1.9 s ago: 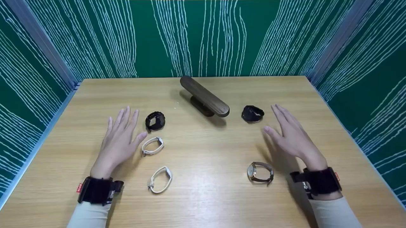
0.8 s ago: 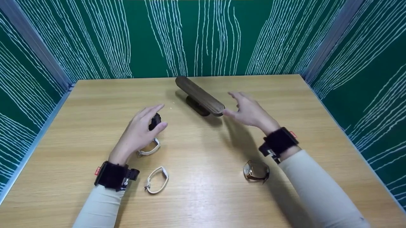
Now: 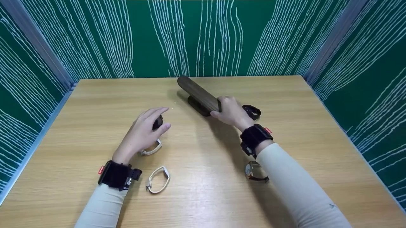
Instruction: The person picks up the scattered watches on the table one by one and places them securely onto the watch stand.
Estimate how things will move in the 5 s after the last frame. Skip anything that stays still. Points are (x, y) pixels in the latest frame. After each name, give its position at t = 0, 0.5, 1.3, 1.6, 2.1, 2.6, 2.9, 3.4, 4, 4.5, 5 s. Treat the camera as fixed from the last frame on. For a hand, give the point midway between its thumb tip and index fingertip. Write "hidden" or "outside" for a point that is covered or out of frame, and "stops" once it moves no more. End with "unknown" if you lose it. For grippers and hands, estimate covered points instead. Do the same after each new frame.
wooden watch stand: (202, 97) (203, 99) (204, 105) (206, 108) (206, 115) (206, 119) (205, 120) (205, 122) (204, 124) stops
left hand: (177, 115) (176, 114) (174, 114) (173, 112) (175, 110) (180, 112) (182, 114) (184, 115) (185, 120) (184, 125) (183, 126)
right hand: (222, 108) (225, 111) (230, 116) (233, 118) (236, 122) (237, 124) stops

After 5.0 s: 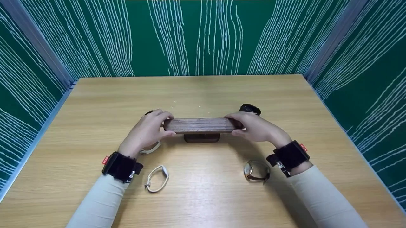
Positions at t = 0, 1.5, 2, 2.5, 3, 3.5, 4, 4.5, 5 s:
white-faced analog watch with brown strap: (257, 171) (257, 171) (257, 171) (257, 171) (257, 171) (255, 170) (247, 157) (223, 143) (208, 136)
left hand: (183, 125) (182, 126) (177, 122) (182, 135) (195, 145) (194, 145) (197, 140) (206, 140) (206, 143)
right hand: (236, 124) (236, 125) (255, 124) (267, 150) (261, 162) (258, 161) (254, 150) (234, 136) (224, 133)

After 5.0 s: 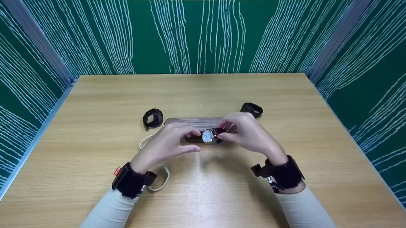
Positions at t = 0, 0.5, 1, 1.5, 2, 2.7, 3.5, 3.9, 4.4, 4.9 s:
white-faced analog watch with brown strap: (210, 136) (206, 133) (204, 132) (204, 131) (205, 131) (205, 134) (206, 134) (209, 129) (215, 122) (218, 118)
left hand: (208, 142) (208, 139) (208, 135) (208, 132) (208, 132) (210, 132) (210, 132) (198, 121) (173, 112) (179, 117)
right hand: (226, 133) (224, 132) (222, 132) (220, 133) (218, 134) (217, 138) (219, 137) (221, 132) (228, 127) (230, 121)

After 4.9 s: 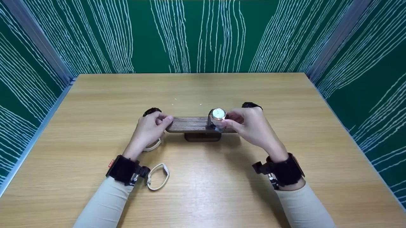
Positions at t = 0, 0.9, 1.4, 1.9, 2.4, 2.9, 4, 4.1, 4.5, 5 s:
white-faced analog watch with brown strap: (218, 117) (221, 113) (238, 105) (248, 106) (245, 113) (243, 116) (238, 119) (237, 118) (235, 119) (230, 120)
right hand: (230, 120) (233, 116) (250, 109) (259, 110) (258, 118) (255, 121) (249, 125) (249, 125) (246, 126) (242, 127)

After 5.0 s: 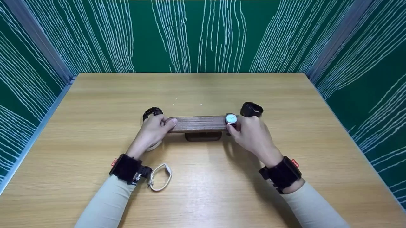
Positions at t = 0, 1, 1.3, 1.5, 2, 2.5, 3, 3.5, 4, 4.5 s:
white-faced analog watch with brown strap: (231, 120) (221, 120) (220, 120) (219, 119) (216, 120) (215, 120) (212, 119) stops
right hand: (243, 127) (233, 129) (232, 129) (230, 129) (226, 128) (225, 128) (223, 128) (223, 128) stops

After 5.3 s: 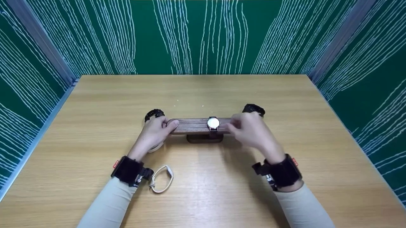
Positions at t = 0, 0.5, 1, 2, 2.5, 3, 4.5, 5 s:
black sports watch: (253, 111) (253, 111) (253, 111) (253, 113) (255, 115) (254, 117) (219, 124) (210, 132)
left hand: (182, 125) (181, 120) (181, 112) (200, 130) (200, 130) (200, 130) (204, 121) (208, 125)
right hand: (235, 128) (251, 114) (263, 104) (264, 115) (264, 120) (267, 118) (237, 125) (227, 132)

